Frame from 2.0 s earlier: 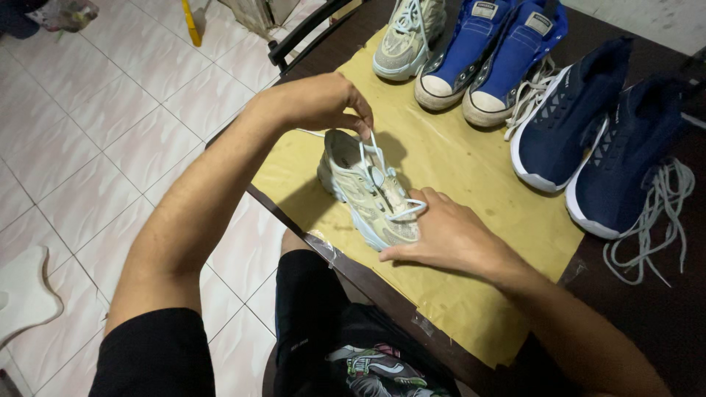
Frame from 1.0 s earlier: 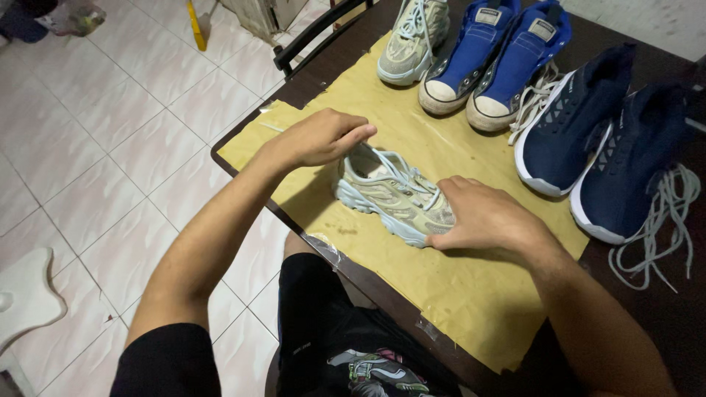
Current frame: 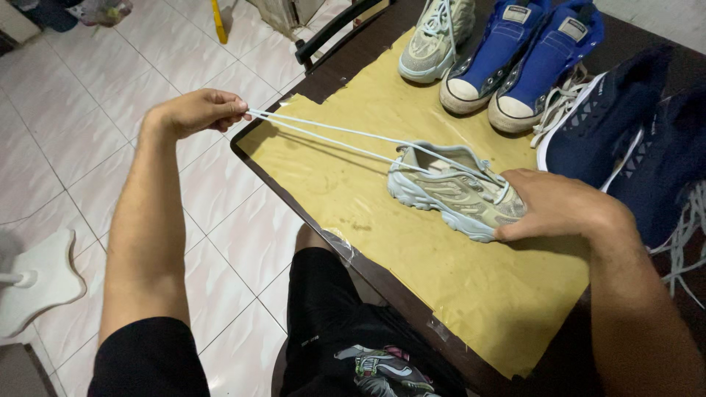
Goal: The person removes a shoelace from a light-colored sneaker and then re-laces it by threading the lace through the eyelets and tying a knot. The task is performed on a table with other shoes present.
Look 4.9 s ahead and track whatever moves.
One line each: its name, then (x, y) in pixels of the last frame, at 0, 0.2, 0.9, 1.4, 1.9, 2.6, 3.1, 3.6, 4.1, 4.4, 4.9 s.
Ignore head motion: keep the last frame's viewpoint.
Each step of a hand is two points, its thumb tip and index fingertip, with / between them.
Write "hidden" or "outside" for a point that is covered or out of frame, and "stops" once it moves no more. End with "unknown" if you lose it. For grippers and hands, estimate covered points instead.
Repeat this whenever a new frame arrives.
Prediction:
beige sneaker with pale blue sole: (456, 193) (456, 192) (455, 195) (447, 179) (447, 179) (447, 179) (447, 179) (406, 209) (397, 224) (393, 222) (379, 196)
pale blue shoelace: (353, 140) (352, 134) (338, 107) (336, 90) (287, 76) (283, 82) (356, 96) (384, 118) (414, 142) (402, 140) (393, 125)
left hand: (246, 105)/(249, 121) (237, 87)/(237, 102) outside/(195, 19) outside/(205, 5) (223, 69)/(262, 74) (245, 58)/(262, 56) (243, 16)/(261, 24) unknown
right hand: (495, 234)/(505, 198) (497, 233)/(508, 196) (494, 235)/(501, 200) (432, 160)/(449, 93) (288, 79)/(296, 96) (284, 102)/(302, 86) (451, 175)/(466, 111) (401, 239)/(437, 186) (414, 183)/(424, 164) (405, 174)/(400, 143) (401, 96)/(393, 95)

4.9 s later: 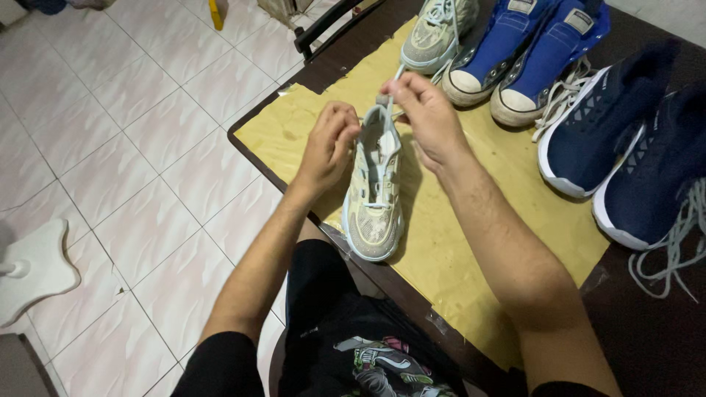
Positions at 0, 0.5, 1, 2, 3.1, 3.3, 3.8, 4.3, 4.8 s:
beige sneaker with pale blue sole: (374, 187) (389, 176) (380, 179) (390, 175) (384, 180) (384, 180) (384, 180) (384, 180) (380, 176)
pale blue shoelace: (388, 116) (421, 129) (398, 134) (439, 113) (412, 134) (384, 163) (381, 172) (384, 174) (405, 179)
left hand: (355, 123)/(357, 129) (363, 98)/(368, 117) (373, 152)/(369, 139) (389, 125)/(383, 124) (331, 161)/(344, 162) (361, 174)/(357, 163) (373, 175)/(368, 165) (375, 177)/(371, 169) (373, 188)/(370, 177)
right hand: (396, 86)/(388, 85) (473, 49)/(457, 55) (399, 84)/(393, 98) outside (469, 106)/(462, 92) (402, 169)/(397, 124) (387, 178)/(384, 173) (393, 182)/(390, 173) (399, 196)/(406, 189)

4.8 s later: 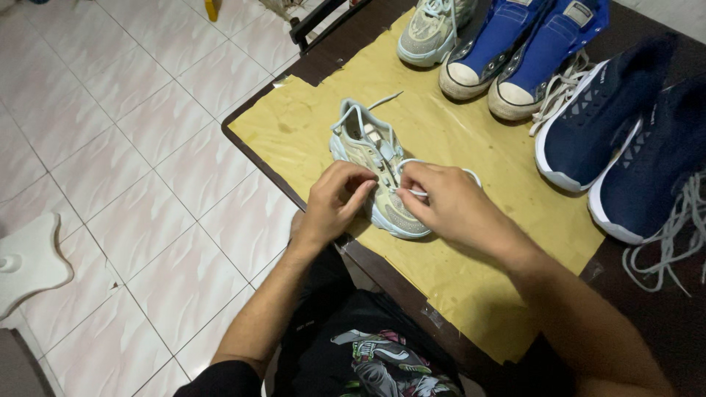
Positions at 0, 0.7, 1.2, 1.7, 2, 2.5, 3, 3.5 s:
beige sneaker with pale blue sole: (381, 173) (378, 172) (379, 173) (379, 172) (379, 172) (379, 172) (365, 181) (368, 186)
pale blue shoelace: (406, 176) (396, 175) (388, 178) (372, 171) (344, 167) (325, 164) (345, 179) (358, 185)
left hand: (373, 185)/(370, 174) (378, 185)/(378, 175) (363, 171)/(363, 166) (320, 151)/(324, 152) (202, 124)/(210, 126) (163, 112)/(158, 109) (352, 185)/(344, 172) (345, 182)/(341, 184)
right hand: (400, 194)/(407, 187) (391, 191)/(401, 187) (386, 192)/(398, 186) (394, 191)/(404, 182) (421, 167)/(422, 156) (384, 138)/(377, 123) (388, 150)/(393, 153) (378, 165)/(383, 150)

